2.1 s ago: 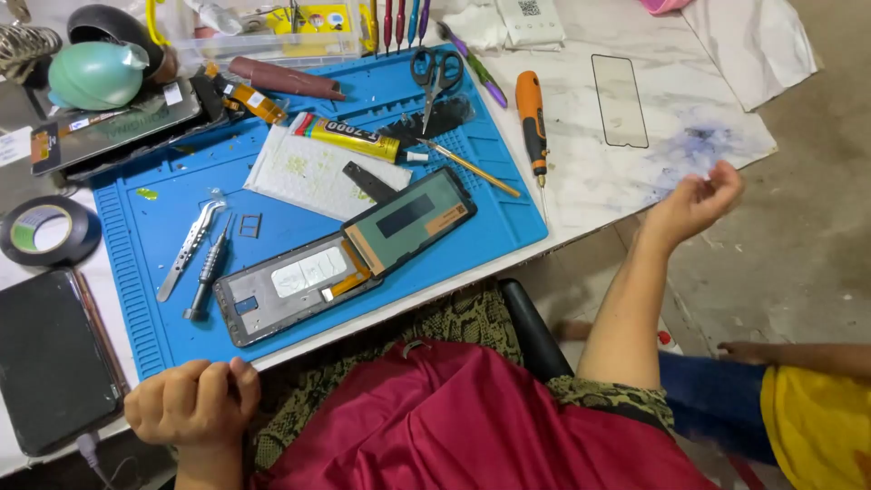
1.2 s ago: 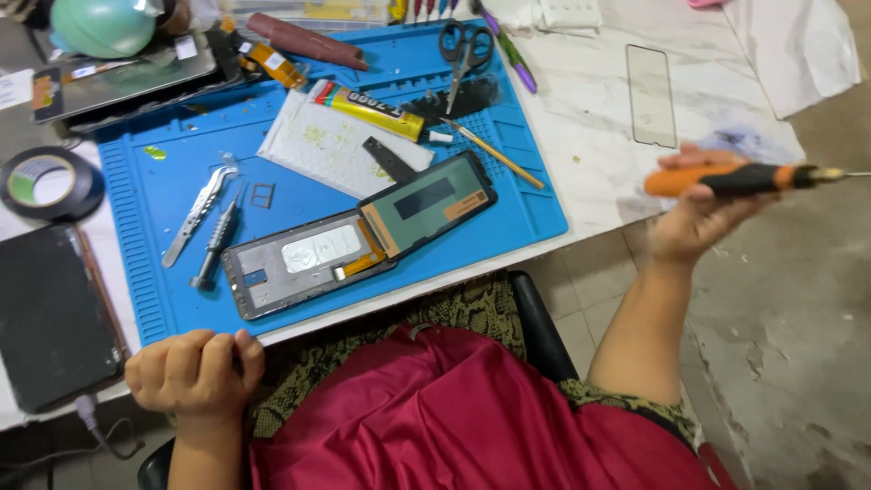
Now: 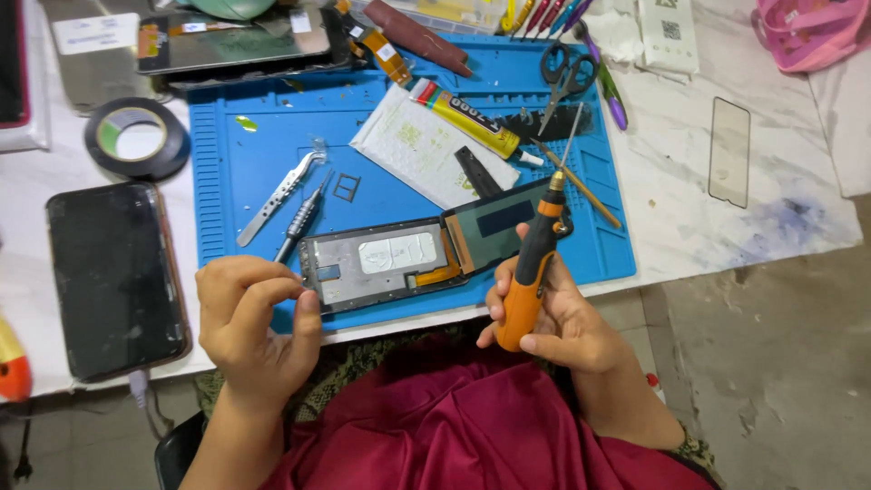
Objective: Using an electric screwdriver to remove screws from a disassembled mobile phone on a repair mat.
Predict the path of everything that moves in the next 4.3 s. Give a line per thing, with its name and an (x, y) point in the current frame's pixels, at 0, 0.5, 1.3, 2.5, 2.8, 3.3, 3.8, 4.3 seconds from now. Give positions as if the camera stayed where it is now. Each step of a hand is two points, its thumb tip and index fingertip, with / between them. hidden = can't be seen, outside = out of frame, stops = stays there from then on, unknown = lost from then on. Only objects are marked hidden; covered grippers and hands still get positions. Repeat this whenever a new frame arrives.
orange and black electric screwdriver: (533, 263) (579, 256) (551, 249) stops
left hand: (312, 291)/(305, 299) (315, 287)/(306, 301) (348, 310)/(322, 235) stops
right hand: (517, 343)/(520, 227) (551, 328)/(569, 225) (550, 244)/(514, 258) (553, 241)/(515, 263) (551, 235)/(514, 260) (550, 238)/(516, 263) (548, 242)/(515, 263) (549, 246)/(514, 262)

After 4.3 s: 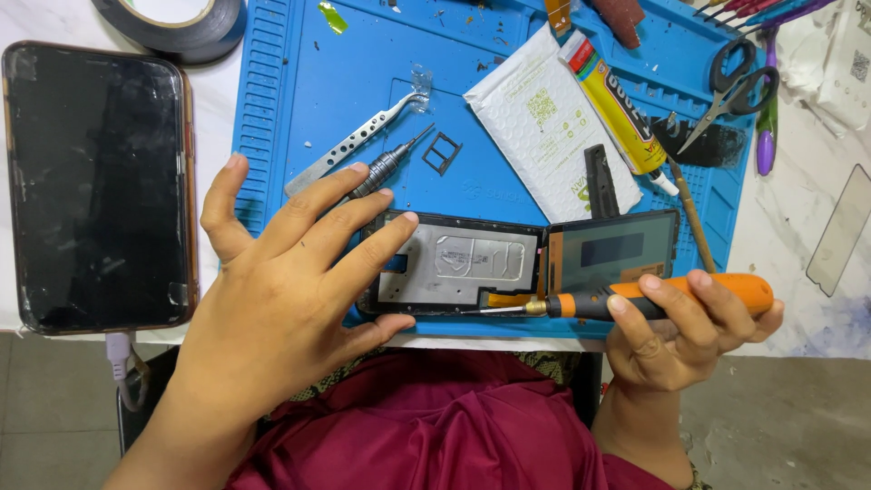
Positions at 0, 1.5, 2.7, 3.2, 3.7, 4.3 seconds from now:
orange and black electric screwdriver: (642, 301) (623, 301) (618, 302) stops
left hand: (411, 318)/(405, 225) (396, 327)/(396, 232) stops
right hand: (660, 303)/(609, 307) (644, 301)/(591, 302) (643, 295)/(589, 305) stops

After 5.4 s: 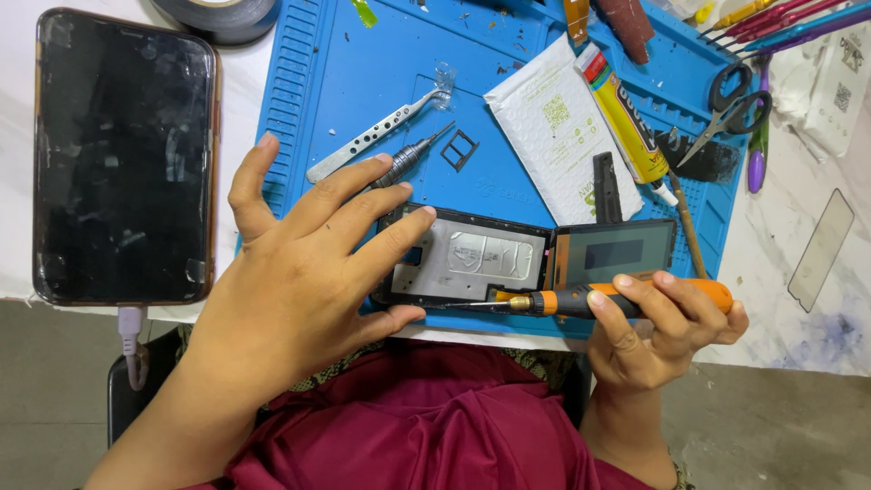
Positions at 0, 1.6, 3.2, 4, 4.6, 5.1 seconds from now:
orange and black electric screwdriver: (615, 299) (608, 300) (665, 304) (625, 292) (613, 300) (609, 304)
left hand: (410, 316)/(421, 220) (412, 315)/(422, 223) (440, 295)/(476, 201) (417, 310)/(437, 208) (415, 305)/(432, 202) (418, 302)/(432, 203)
right hand: (640, 291)/(589, 298) (626, 297)/(580, 297) (627, 321)/(633, 304) (633, 287)/(583, 284) (630, 301)/(586, 287) (625, 303)/(585, 290)

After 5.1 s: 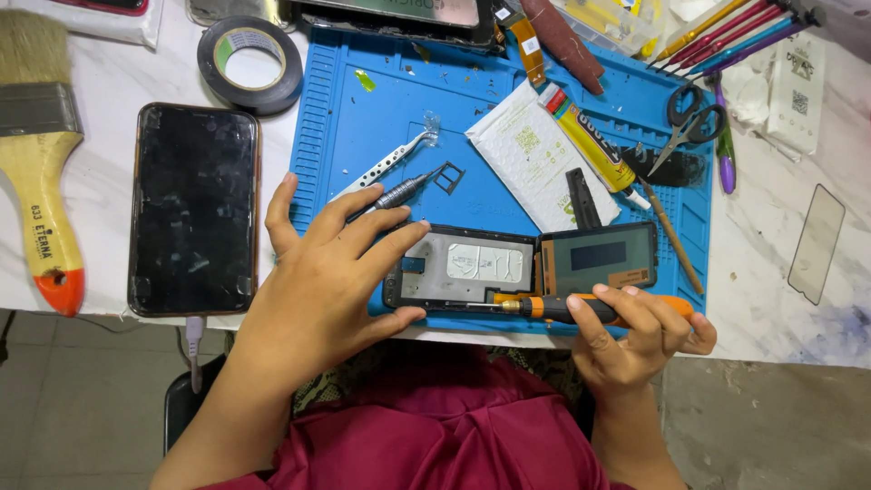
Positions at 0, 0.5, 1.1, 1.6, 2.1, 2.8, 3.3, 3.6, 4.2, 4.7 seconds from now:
right hand: (609, 307)/(570, 298) (603, 309)/(567, 298) (604, 305)/(567, 296) (602, 308)/(566, 296) (594, 300)/(563, 294) (595, 301)/(562, 295) (590, 299)/(562, 294) (592, 300)/(562, 294) (598, 304)/(561, 295) (599, 302)/(559, 295)

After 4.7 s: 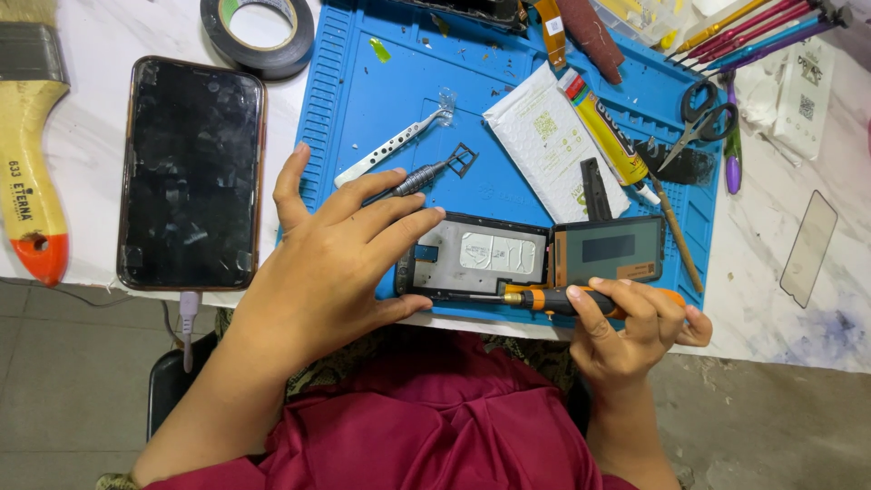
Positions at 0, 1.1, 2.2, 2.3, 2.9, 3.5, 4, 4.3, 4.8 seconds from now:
right hand: (607, 296)/(568, 287) (603, 301)/(569, 288) (592, 304)/(566, 290) (595, 301)/(567, 290) (598, 304)/(566, 291) (590, 305)/(565, 291) (592, 300)/(564, 291) (591, 303)/(565, 291) (599, 305)/(562, 292)

